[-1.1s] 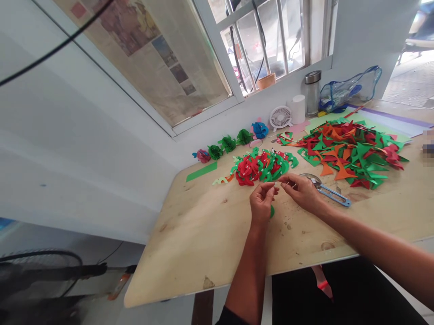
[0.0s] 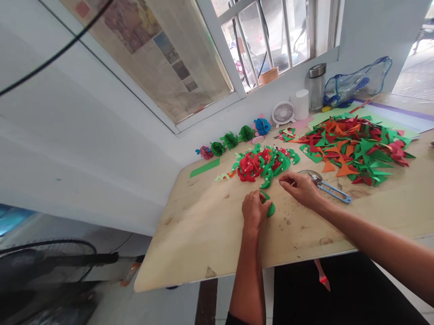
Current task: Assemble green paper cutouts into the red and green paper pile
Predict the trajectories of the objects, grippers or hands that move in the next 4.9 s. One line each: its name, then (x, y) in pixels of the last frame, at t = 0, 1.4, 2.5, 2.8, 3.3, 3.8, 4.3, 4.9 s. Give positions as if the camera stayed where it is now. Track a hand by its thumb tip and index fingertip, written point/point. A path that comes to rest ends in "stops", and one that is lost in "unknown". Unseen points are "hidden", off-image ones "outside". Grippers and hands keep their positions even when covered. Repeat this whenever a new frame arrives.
green curved paper cutout: (269, 205) (286, 194) (284, 194) (283, 193) (283, 195) (281, 194) (284, 190) (284, 186)
left hand: (269, 202)/(266, 203) (287, 181)/(284, 184) (283, 182)/(283, 181) (281, 183)/(284, 182) (281, 184)/(283, 184) (280, 181)/(280, 184) (287, 182)/(287, 183) (283, 184)/(284, 183)
right hand: (281, 183)/(279, 185) (284, 178)/(283, 171) (283, 179)/(284, 182) (284, 180)/(284, 183) (284, 181)/(284, 184) (287, 176)/(284, 176) (284, 176)/(286, 180) (309, 165)/(308, 167)

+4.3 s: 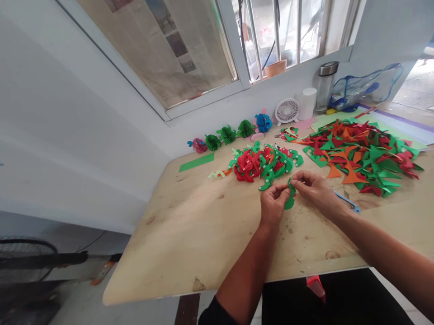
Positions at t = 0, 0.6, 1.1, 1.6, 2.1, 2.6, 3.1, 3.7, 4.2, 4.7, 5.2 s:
green curved paper cutout: (290, 196) (289, 192) (291, 193) (291, 193) (291, 192) (287, 190) (292, 192) (289, 190) (290, 188) stops
left hand: (294, 187)/(293, 188) (288, 189)/(288, 188) (290, 191)/(290, 189) (290, 191)/(291, 189) (289, 189)/(289, 185) (285, 185)/(285, 181) (291, 187)/(289, 191) (288, 186)/(286, 189) (290, 190)/(288, 191) (290, 193)/(291, 193) (293, 193)/(292, 194)
right hand: (290, 181)/(292, 184) (318, 171)/(315, 173) (322, 180)/(320, 182) (321, 179)/(322, 182) (322, 175)/(322, 177) (289, 184)/(291, 186) (291, 186)/(293, 188) (293, 188)/(293, 192) stops

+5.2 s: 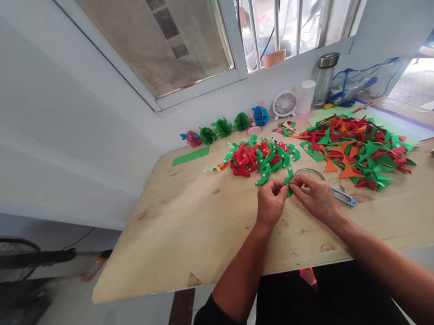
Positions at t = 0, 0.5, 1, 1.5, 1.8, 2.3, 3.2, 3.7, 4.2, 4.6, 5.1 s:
green curved paper cutout: (289, 181) (288, 180) (288, 181) (293, 180) (287, 178) (288, 177) (293, 179) (301, 178) (305, 177) stops
thin tape roll: (309, 177) (309, 177) (309, 177) (309, 177) (309, 177) (309, 177) (311, 180) (317, 180) (321, 177) stops
left hand: (290, 187)/(290, 189) (287, 188)/(289, 189) (288, 185)/(287, 186) (291, 186)/(291, 188) (287, 184)/(286, 187) (290, 184)/(287, 186) (294, 185)/(290, 188) (306, 186)/(299, 187) stops
right hand: (292, 185)/(291, 188) (292, 183)/(290, 187) (294, 178)/(293, 185) (293, 181)/(300, 189) (305, 170)/(303, 176) (317, 178)/(314, 179) stops

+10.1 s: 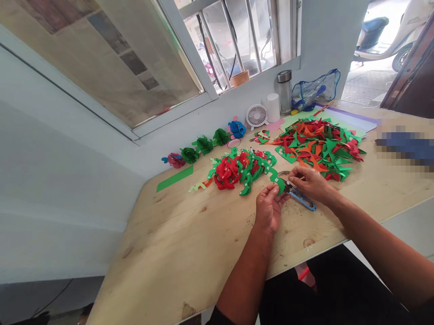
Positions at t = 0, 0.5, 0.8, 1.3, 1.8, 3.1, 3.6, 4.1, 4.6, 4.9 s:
right hand: (289, 180)/(291, 182) (289, 181)/(290, 184) (287, 184)/(288, 185) (287, 182)/(288, 186) (288, 182)/(289, 186) (290, 179)/(291, 182) (283, 183)/(284, 183) (282, 183)/(282, 184) (284, 182)/(286, 188) (285, 181)/(287, 188)

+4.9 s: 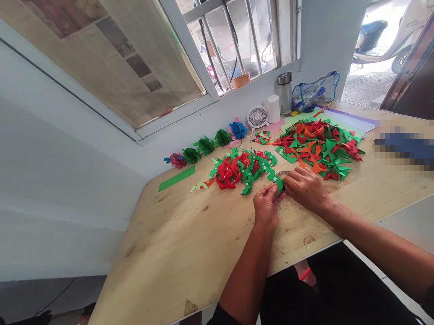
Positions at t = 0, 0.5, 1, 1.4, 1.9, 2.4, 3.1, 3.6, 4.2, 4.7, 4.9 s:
left hand: (279, 184)/(277, 186) (278, 185)/(277, 185) (279, 185)/(277, 186) (281, 186)/(279, 187) (288, 188)/(286, 191) (278, 186)/(275, 188) (277, 186)/(279, 183) (280, 186)/(281, 182) (278, 183)/(279, 183) stops
right hand: (286, 180)/(287, 187) (287, 180)/(287, 185) (286, 178)/(287, 183) (288, 174)/(288, 180) (287, 174)/(288, 180) (285, 176)/(286, 179) (283, 178)/(283, 182) (283, 181)/(287, 185) (283, 181)/(287, 185) stops

